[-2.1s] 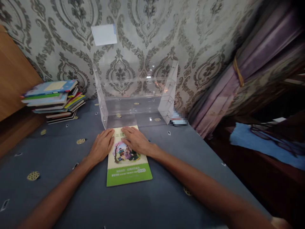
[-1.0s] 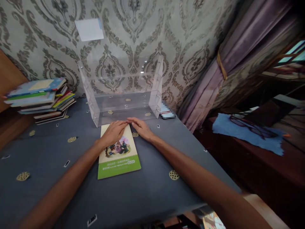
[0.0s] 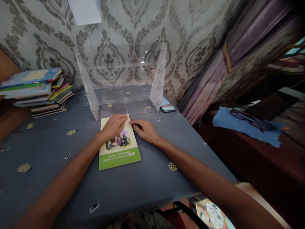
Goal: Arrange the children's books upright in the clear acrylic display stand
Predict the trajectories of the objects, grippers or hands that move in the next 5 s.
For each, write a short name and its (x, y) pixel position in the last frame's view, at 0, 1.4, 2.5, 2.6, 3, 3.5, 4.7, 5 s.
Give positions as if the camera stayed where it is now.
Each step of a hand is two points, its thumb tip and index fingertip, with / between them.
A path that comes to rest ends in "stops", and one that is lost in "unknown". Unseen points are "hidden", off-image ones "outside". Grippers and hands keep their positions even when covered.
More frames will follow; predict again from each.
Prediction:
cream and green illustrated book: (118, 140) (100, 147) (101, 147) (100, 147) (103, 147) (101, 144) (99, 144) (98, 145)
left hand: (125, 122)/(129, 118) (125, 128)/(121, 128) (125, 130)/(120, 130) (125, 130)/(120, 130) (107, 171)/(117, 142) (118, 174)/(120, 143) (116, 166)/(117, 157) (114, 167)/(117, 159)
right hand: (135, 126)/(127, 123) (134, 122)/(130, 123) (131, 127)/(125, 121) (130, 128)/(124, 122) (127, 131)/(122, 126) (121, 126)/(116, 122) (122, 157)/(111, 153) (122, 158)/(111, 154)

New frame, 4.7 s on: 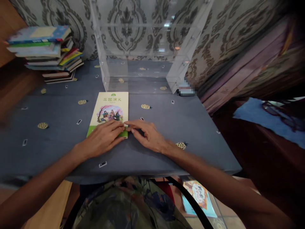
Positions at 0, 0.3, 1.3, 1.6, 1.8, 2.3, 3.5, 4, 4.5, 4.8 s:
left hand: (125, 137)/(126, 130) (124, 137)/(126, 131) (119, 144)/(126, 136) (120, 139)/(127, 135) (119, 142)/(126, 136) (123, 128)/(130, 124) (100, 99)/(105, 96) (100, 100)/(105, 96) (91, 115)/(100, 111) (83, 137)/(94, 130)
right hand: (132, 129)/(122, 124) (132, 130)/(121, 125) (130, 134)/(120, 134) (130, 133)/(121, 134) (130, 133)/(121, 135) (130, 134)/(121, 136) (130, 121)/(123, 122) (125, 101)/(121, 98) stops

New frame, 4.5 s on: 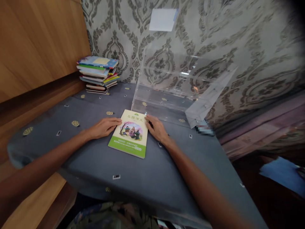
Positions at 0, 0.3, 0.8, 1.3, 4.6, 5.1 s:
cream and green illustrated book: (131, 132) (131, 131) (133, 131) (133, 131) (237, 36) (236, 37)
left hand: (116, 126)/(123, 124) (107, 142)/(118, 139) (103, 150)/(116, 145) (124, 162)/(139, 157) (211, 47)/(208, 43) unknown
right hand: (146, 122)/(143, 118) (146, 122)/(143, 118) (147, 139)/(141, 134) (139, 165)/(131, 160) (254, 47)/(246, 50) (251, 51)/(243, 50)

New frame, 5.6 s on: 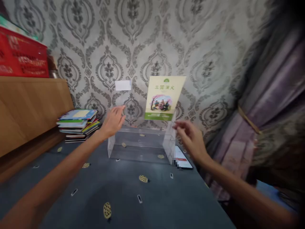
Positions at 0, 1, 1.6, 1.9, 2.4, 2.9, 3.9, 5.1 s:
blue book with yellow text panel: (79, 114) (74, 115) (73, 169) (80, 169) (93, 178) (109, 181) stops
left hand: (123, 115)/(124, 106) (85, 120)/(84, 119) (77, 202)/(83, 183) (65, 167)/(65, 158) (72, 185)/(75, 175) (89, 187)/(91, 180) (100, 169)/(103, 164) (109, 169)/(112, 164)
right hand: (175, 127)/(172, 125) (101, 183)/(101, 186) (108, 174)/(107, 174) (107, 181)/(102, 182) (113, 183)/(108, 179) (126, 185)/(121, 182) (126, 185)/(121, 182) (117, 174)/(119, 165)

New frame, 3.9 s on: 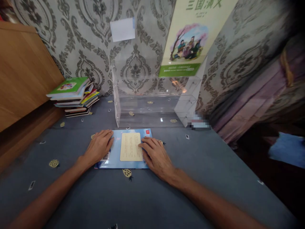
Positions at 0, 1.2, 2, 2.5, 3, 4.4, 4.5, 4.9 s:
blue book with yellow text panel: (126, 148) (128, 148) (128, 148) (127, 149) (125, 151) (129, 155) stops
left hand: (113, 138)/(114, 134) (122, 138)/(124, 133) (115, 140)/(118, 134) (100, 162)/(106, 150) (126, 179)/(130, 167) (119, 146)/(118, 143) (121, 142)/(122, 137) (120, 135)/(123, 129)
right hand: (144, 150)/(138, 148) (132, 141)/(132, 133) (144, 143)/(143, 132) (154, 166)/(147, 150) (134, 183)/(126, 178) (140, 166)/(139, 154) (130, 154)/(128, 144) (129, 137)/(126, 130)

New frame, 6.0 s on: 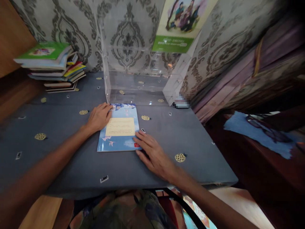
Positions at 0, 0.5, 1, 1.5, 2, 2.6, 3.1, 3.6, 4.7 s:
blue book with yellow text panel: (120, 127) (106, 135) (99, 132) (101, 131) (101, 131) (100, 131) (99, 136) (102, 132) (107, 128)
left hand: (110, 112)/(113, 107) (111, 114)/(114, 110) (126, 132)/(125, 123) (128, 128)/(127, 125) (128, 127)/(126, 126) (129, 131)/(127, 126) (108, 130)/(108, 120) (111, 125)/(108, 117) (112, 150)/(115, 146)
right hand: (137, 151)/(131, 139) (104, 194)/(101, 170) (131, 123)/(126, 126) (140, 113)/(134, 111) (140, 112)/(133, 111) (134, 122)/(132, 125) (133, 124)/(129, 126) (127, 118)/(123, 115) (125, 135)/(117, 130)

